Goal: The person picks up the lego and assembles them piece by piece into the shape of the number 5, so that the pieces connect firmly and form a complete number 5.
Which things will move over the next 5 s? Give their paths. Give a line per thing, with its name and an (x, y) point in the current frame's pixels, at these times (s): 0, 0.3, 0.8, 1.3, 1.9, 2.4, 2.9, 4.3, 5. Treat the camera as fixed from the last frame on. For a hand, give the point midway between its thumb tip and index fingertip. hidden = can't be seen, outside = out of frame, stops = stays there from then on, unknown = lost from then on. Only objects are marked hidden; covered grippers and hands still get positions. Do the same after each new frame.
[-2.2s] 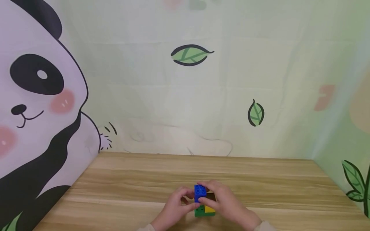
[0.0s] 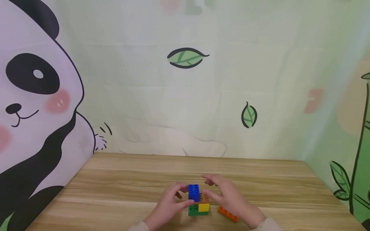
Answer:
flat orange lego piece: (228, 214) (228, 214) (228, 214) (228, 214) (228, 214) (228, 210) (228, 210) (229, 207) (232, 195)
right hand: (198, 178) (204, 181) (211, 185) (215, 190) (219, 198) (218, 202) (219, 204) (219, 201) (222, 190)

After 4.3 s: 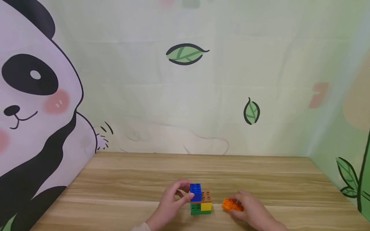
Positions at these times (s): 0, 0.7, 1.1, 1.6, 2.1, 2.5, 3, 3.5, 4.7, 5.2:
flat orange lego piece: (232, 205) (235, 194) (230, 187) (219, 183) (207, 184) (204, 184) (202, 185) stops
right hand: (222, 199) (225, 188) (220, 182) (210, 179) (200, 179) (196, 179) (194, 180) stops

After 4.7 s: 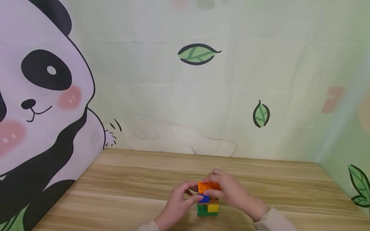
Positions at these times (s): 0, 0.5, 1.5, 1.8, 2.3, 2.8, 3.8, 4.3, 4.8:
right hand: (199, 183) (199, 182) (203, 180) (206, 180) (212, 182) (215, 186) (210, 192) stops

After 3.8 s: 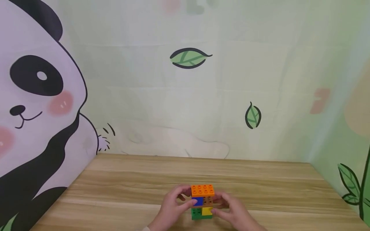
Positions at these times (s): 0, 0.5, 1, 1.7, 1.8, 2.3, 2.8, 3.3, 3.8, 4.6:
multicolored lego assembly: (202, 206) (203, 206) (203, 206) (203, 209) (205, 209) (207, 208) stops
right hand: (205, 195) (205, 194) (205, 194) (206, 199) (207, 199) (210, 200) stops

